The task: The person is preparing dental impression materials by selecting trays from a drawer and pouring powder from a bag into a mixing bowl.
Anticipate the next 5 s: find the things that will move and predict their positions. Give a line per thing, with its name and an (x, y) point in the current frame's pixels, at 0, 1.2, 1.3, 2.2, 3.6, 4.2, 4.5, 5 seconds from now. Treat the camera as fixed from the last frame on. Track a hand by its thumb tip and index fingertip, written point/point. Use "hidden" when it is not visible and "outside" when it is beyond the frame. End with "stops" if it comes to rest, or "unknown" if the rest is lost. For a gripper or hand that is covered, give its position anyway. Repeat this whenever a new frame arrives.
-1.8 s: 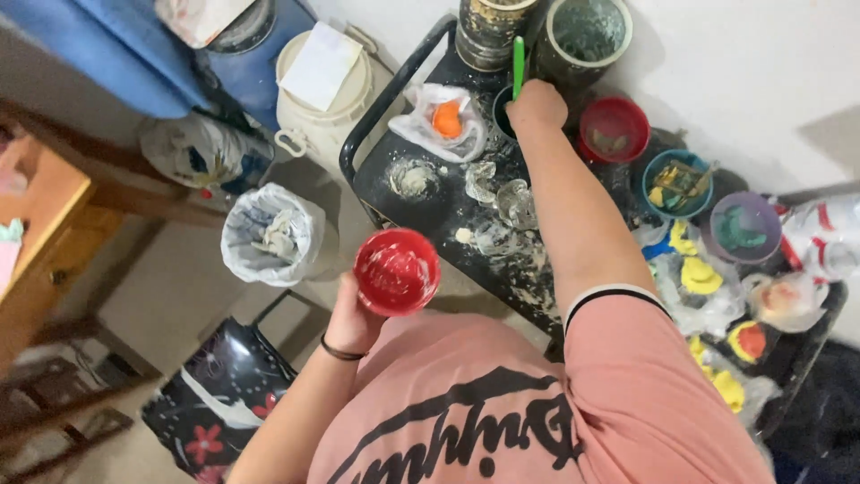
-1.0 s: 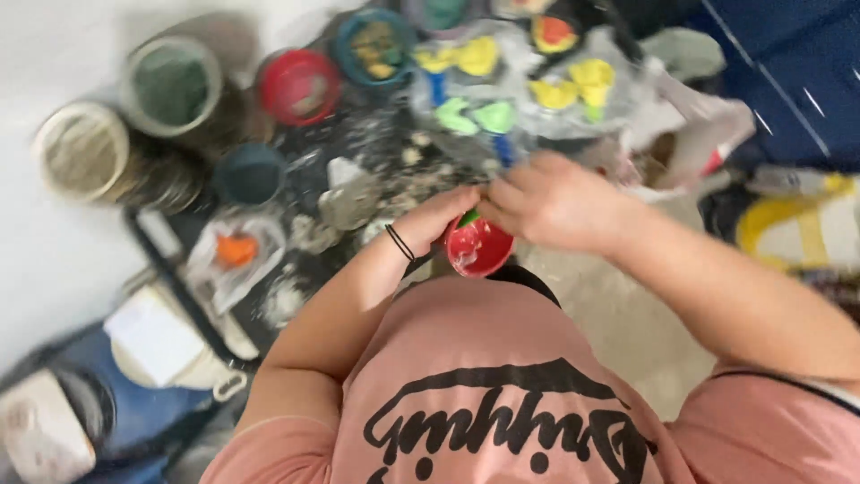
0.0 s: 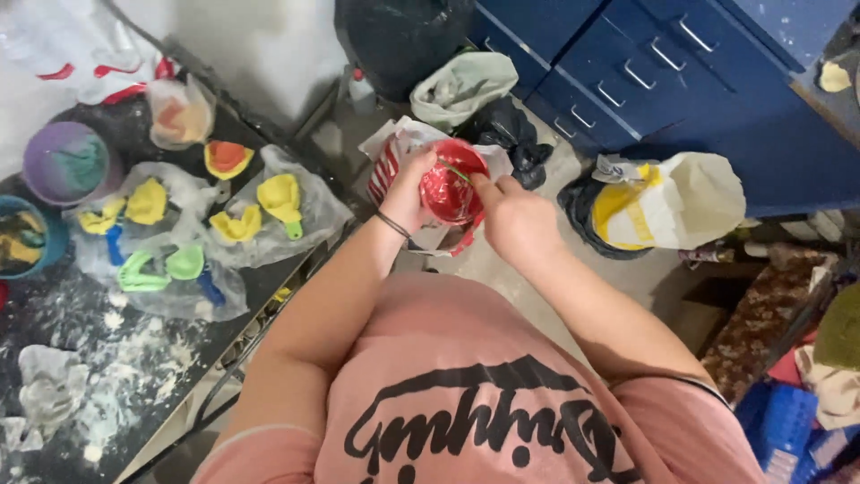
red rubber mixing bowl: (453, 181) (497, 96) (505, 97) (516, 97) (411, 185) (156, 361) (118, 374) (108, 385)
green mixing spatula: (460, 173) (516, 133) (519, 127) (531, 113) (502, 171) (213, 312) (134, 318) (152, 329)
left hand: (435, 155)/(446, 142) (509, 107)/(524, 77) (510, 105)/(529, 81) (515, 104)/(533, 52) (414, 212)/(389, 161) (164, 394)/(140, 378) (113, 409)/(90, 379) outside
right hand: (490, 213)/(475, 195) (533, 159)/(519, 135) (529, 149)/(521, 132) (510, 120)/(525, 107) (517, 187)/(531, 184) (275, 312)/(234, 290) (194, 329)/(163, 312) (264, 288)/(279, 292)

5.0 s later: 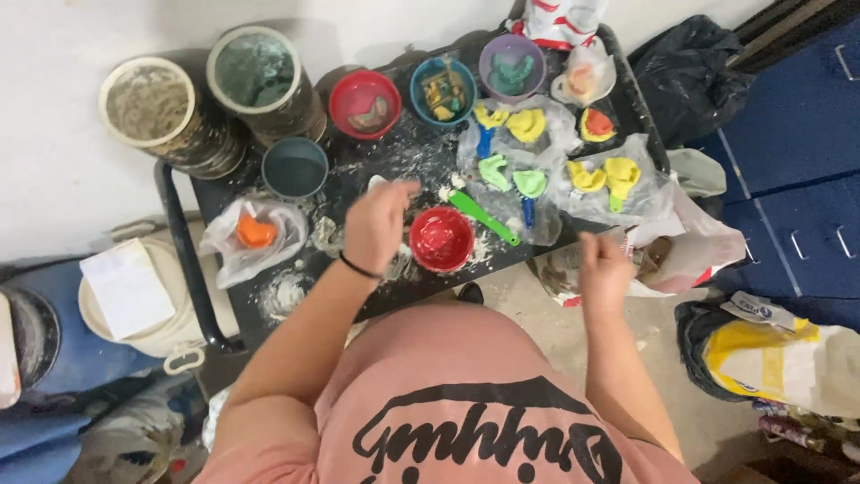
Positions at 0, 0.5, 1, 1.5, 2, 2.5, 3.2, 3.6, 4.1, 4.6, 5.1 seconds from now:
white and red powder bag: (562, 19) outside (564, 34) (693, 161) (470, 261) (231, 265) (508, 212) (540, 204) (557, 184) (547, 200) (537, 189)
pale clothespin: hidden hidden hidden hidden (602, 266) (343, 289) (347, 295) stops
left hand: (406, 195)/(422, 187) (543, 3)/outside outside (667, 128)/(682, 115) (388, 277)/(406, 253) (118, 325)/(59, 320) (428, 295)/(419, 283) (477, 233)/(471, 232) (529, 198)/(533, 199) (498, 231)/(504, 224) (468, 224)/(479, 203)
right hand: (581, 234)/(583, 244) (675, 238)/(669, 227) (702, 241)/(698, 235) (729, 219)/(755, 197) (617, 310)/(618, 295) (363, 293)/(361, 292) (504, 274)/(457, 265) (551, 277)/(508, 243) (568, 259)/(515, 248) (560, 260)/(508, 257) (553, 262)/(494, 259)

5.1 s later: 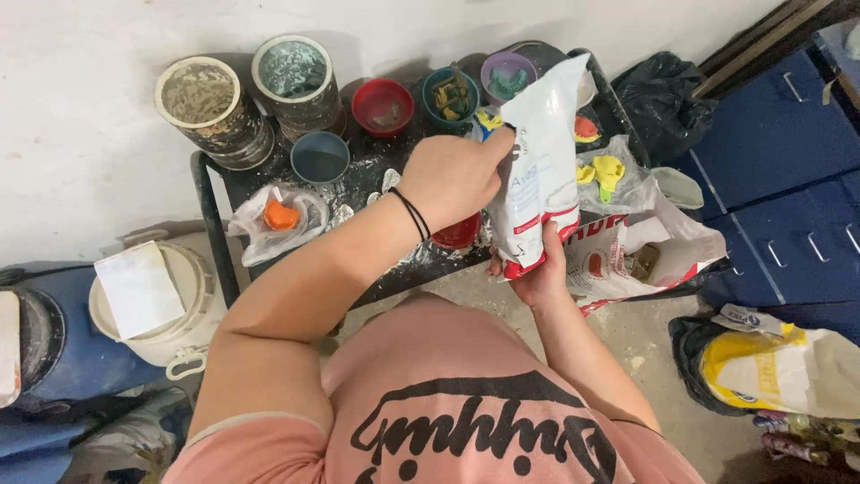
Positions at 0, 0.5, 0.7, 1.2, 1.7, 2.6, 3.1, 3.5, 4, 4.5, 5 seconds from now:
white and red powder bag: (540, 168) (538, 175) (538, 175) (558, 187) (573, 205) (571, 204) (563, 200) (555, 200) (531, 214) (514, 218) (511, 215)
left hand: (490, 166)/(498, 150) (497, 216)/(477, 197) (487, 222)/(455, 209) (496, 173)/(496, 180) (498, 175)/(504, 182) (508, 228)/(507, 210) (479, 187)/(487, 217) (478, 188)/(483, 210) (451, 257)/(441, 194) stops
right hand: (559, 221)/(505, 224) (565, 222)/(516, 221) (571, 223)/(523, 217) (589, 243)/(545, 230) (593, 255)/(566, 231) (600, 255)/(555, 239) (601, 245)/(574, 228) (597, 241)/(571, 225) (576, 251)/(568, 237) (557, 253)/(558, 242) (557, 250)/(562, 249)

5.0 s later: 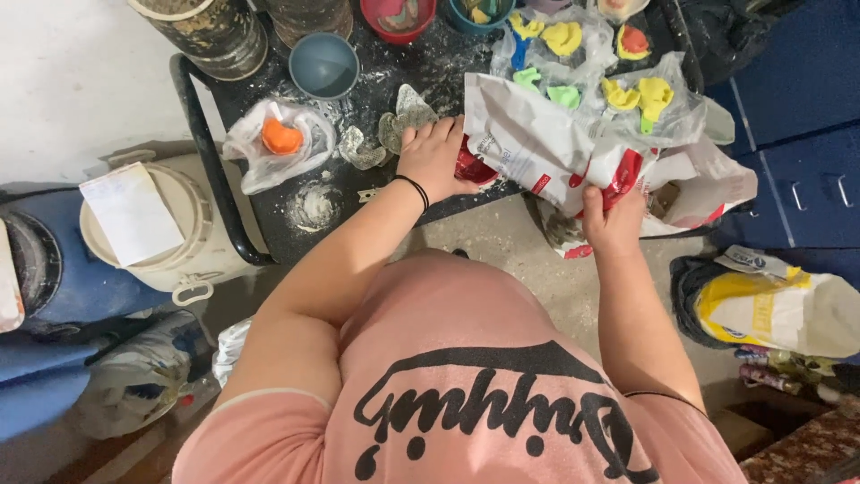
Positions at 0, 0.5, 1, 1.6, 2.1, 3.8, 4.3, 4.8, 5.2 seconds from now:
white and red powder bag: (544, 145) (543, 143) (542, 143) (543, 138) (563, 128) hidden hidden outside outside
right hand: (594, 187)/(598, 185) (592, 190)/(597, 189) (589, 191)/(586, 190) (587, 190)/(587, 180) (613, 186)/(609, 174) (712, 90)/(687, 87) (734, 178)/(725, 168) (648, 111)/(645, 103) (465, 31)/(463, 24)

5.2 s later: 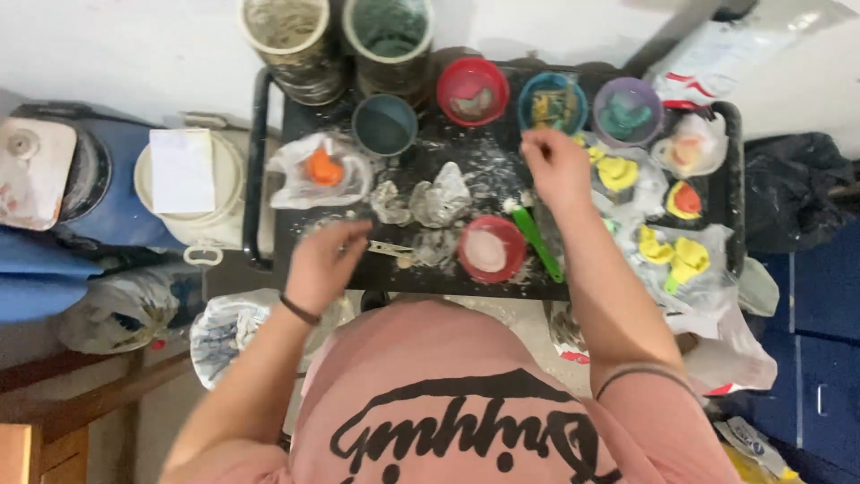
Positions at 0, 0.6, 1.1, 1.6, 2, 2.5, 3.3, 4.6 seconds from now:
greenish dental cast with teeth: (472, 104) (464, 102) (476, 73) (470, 79) (468, 81) (497, 66) (259, 298) outside
left hand: (364, 241)/(372, 225) (310, 292)/(320, 282) (309, 298)/(320, 287) (300, 309)/(314, 300) (278, 315)/(295, 303) (264, 309)/(279, 298) (264, 320)/(244, 295) outside
right hand: (524, 142)/(524, 135) (476, 117)/(468, 96) (468, 87)/(468, 66) (472, 68)/(465, 66) (477, 75)/(468, 72) (499, 62)/(497, 49) (264, 311)/(234, 293) outside

